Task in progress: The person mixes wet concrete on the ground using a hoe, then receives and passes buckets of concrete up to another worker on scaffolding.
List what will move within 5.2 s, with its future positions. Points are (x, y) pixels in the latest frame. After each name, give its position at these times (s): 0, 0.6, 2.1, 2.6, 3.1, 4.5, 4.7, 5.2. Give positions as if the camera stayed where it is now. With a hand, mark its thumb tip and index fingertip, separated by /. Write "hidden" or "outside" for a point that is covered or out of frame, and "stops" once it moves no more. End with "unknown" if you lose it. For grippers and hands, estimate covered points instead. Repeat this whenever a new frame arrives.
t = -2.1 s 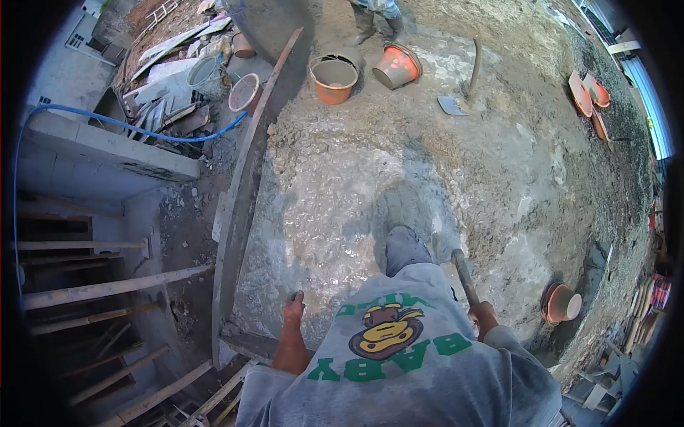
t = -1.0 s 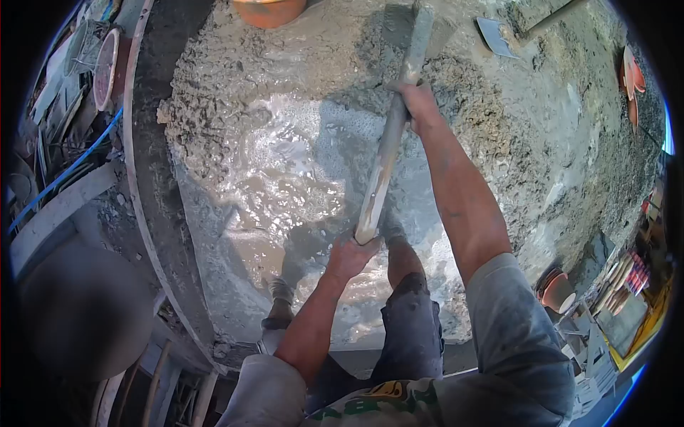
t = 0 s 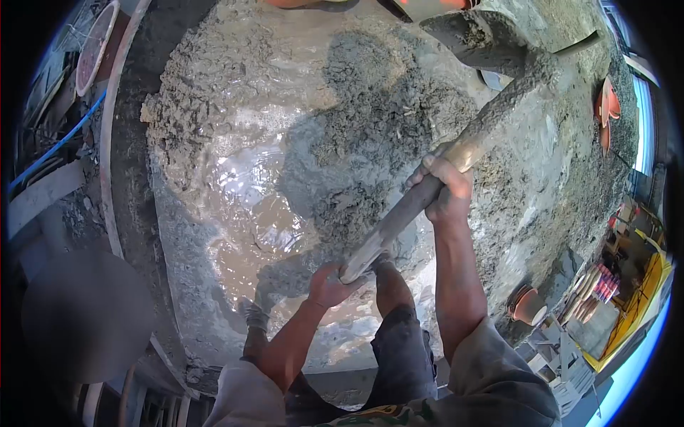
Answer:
hoe with a wooden handle: (447, 171) (368, 117) (388, 167) (377, 268) (385, 128) (286, 123) (275, 153) (363, 276)
left hand: (362, 281)/(347, 266) (354, 269)/(354, 260) (370, 304)/(358, 310) (350, 366)/(335, 357) (374, 242)/(369, 241) (319, 245)/(323, 252) (312, 290)/(315, 298) (378, 382)/(366, 375)
right hand: (432, 161)/(436, 155) (363, 92)/(366, 95) (379, 153)/(381, 155) (360, 273)/(363, 272) (378, 104)/(380, 105) (283, 102)/(289, 102) (266, 126)/(273, 130) (346, 291)/(349, 286)

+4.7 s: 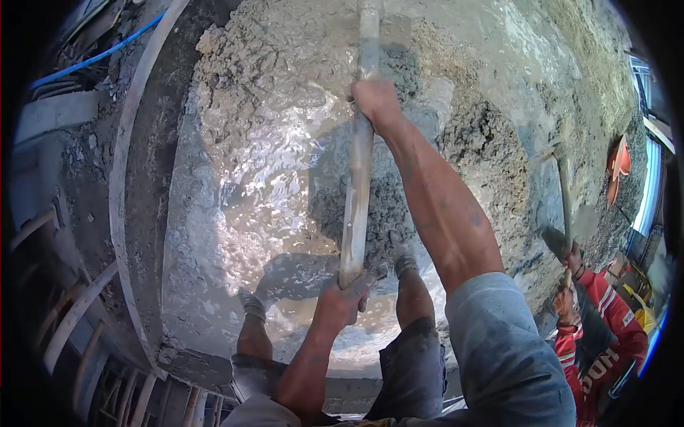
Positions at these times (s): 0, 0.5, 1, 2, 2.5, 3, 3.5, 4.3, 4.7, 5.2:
hoe with a wooden handle: (364, 117) (396, 277) (447, 44) (462, 187) (496, 76) (420, 195) (456, 193) (398, 149) (385, 235) (343, 25)
left hand: (371, 278)/(368, 288) (388, 391)/(372, 384) (423, 161)/(409, 159) (419, 320)/(397, 312) (488, 152)/(473, 156) (391, 331)/(373, 327) (425, 316)/(403, 311) (349, 293)/(337, 282) (342, 365)/(327, 357) (276, 165)/(278, 172)
right hand: (351, 91)/(355, 98) (386, 287)/(389, 283) (445, 13)/(442, 17) (461, 181)/(463, 181) (489, 44)/(485, 52) (412, 189)/(412, 195) (463, 187)/(466, 185) (394, 130)/(394, 134) (370, 220)/(378, 217) (351, 14)/(353, 19)

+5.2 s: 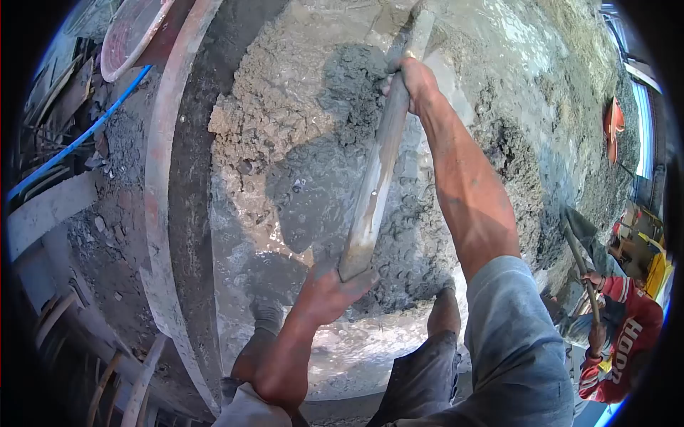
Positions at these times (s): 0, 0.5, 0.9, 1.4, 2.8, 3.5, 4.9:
hoe with a wooden handle: (399, 96) (420, 267) (483, 156) (359, 186) (357, 248) (292, 43) (393, 51)
left hand: (377, 275)/(367, 269) (424, 389)/(406, 384) (432, 303)/(413, 291) (382, 376)/(375, 380) (430, 385)/(414, 385) (282, 136)/(280, 149) (401, 166)/(392, 173)
right hand: (389, 69)/(389, 72) (420, 275)/(420, 274) (483, 132)/(479, 136) (343, 157)/(347, 162) (345, 260)/(348, 263) (296, 19)/(302, 23) (383, 36)/(392, 43)

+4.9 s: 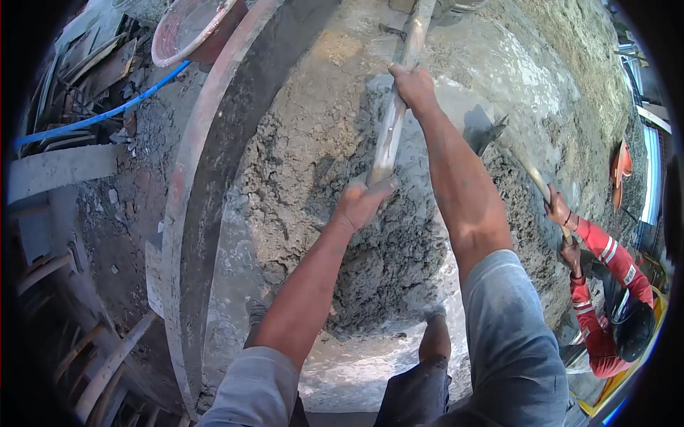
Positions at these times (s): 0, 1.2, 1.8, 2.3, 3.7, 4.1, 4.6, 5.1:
hoe with a wooden handle: (401, 85) (427, 297) (428, 135) (403, 297) (450, 270) (402, 386) (342, 127) (234, 262)
left hand: (395, 183)/(388, 190) (400, 407)/(385, 401) (438, 241)/(435, 250) outside (429, 393)/(404, 401) outside (321, 261)/(320, 259) (230, 418)/(239, 426)
right hand: (395, 71)/(403, 78) (415, 307)/(417, 307) (416, 109)/(419, 112) (392, 292)/(392, 294) (438, 263)/(437, 264) (384, 388)/(382, 388) (342, 101)/(345, 106) (241, 245)/(257, 244)

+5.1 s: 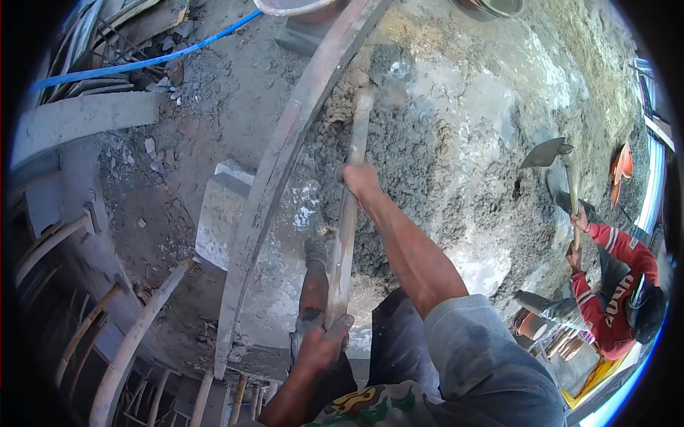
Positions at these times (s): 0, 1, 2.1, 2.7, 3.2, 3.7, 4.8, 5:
hoe with a wooden handle: (353, 181) (413, 153) (334, 319) (379, 159) (310, 264) (363, 328) (335, 353) (401, 305)
left hand: (346, 323)/(346, 335) (412, 266)/(409, 266) (312, 414)/(306, 407) (357, 254)/(351, 243) (318, 364)/(318, 358) (333, 410)/(327, 402) outside/(316, 425) (365, 399)/(359, 390)
right hand: (343, 173)/(350, 175) (408, 118)/(409, 120) (330, 313)/(333, 311) (384, 116)/(387, 117) (312, 239)/(317, 239) (352, 328)/(360, 321) (327, 354)/(331, 350) (392, 310)/(399, 302)

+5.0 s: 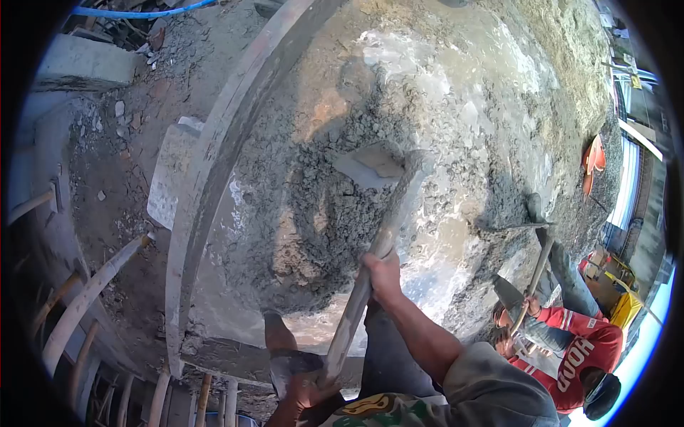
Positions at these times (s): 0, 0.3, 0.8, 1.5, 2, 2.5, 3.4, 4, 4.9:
hoe with a wooden handle: (375, 256) (430, 107) (407, 151) (356, 335) (382, 174) (341, 303) (459, 151) (397, 292) (417, 153)
left hand: (338, 388)/(330, 377) (439, 188)/(430, 197) (403, 249)/(396, 255) (342, 425)/(335, 420) (373, 258)/(368, 251) (343, 397)/(342, 398) (457, 211)/(451, 223) (372, 387)/(361, 382) (424, 247)/(419, 241)
right hand: (364, 257)/(372, 249) (422, 90)/(425, 91) (402, 132)/(402, 134) (347, 338)/(349, 338) (378, 139)/(378, 141) (332, 297)/(335, 295) (453, 124)/(455, 122) (391, 276)/(389, 277) (411, 121)/(411, 124)

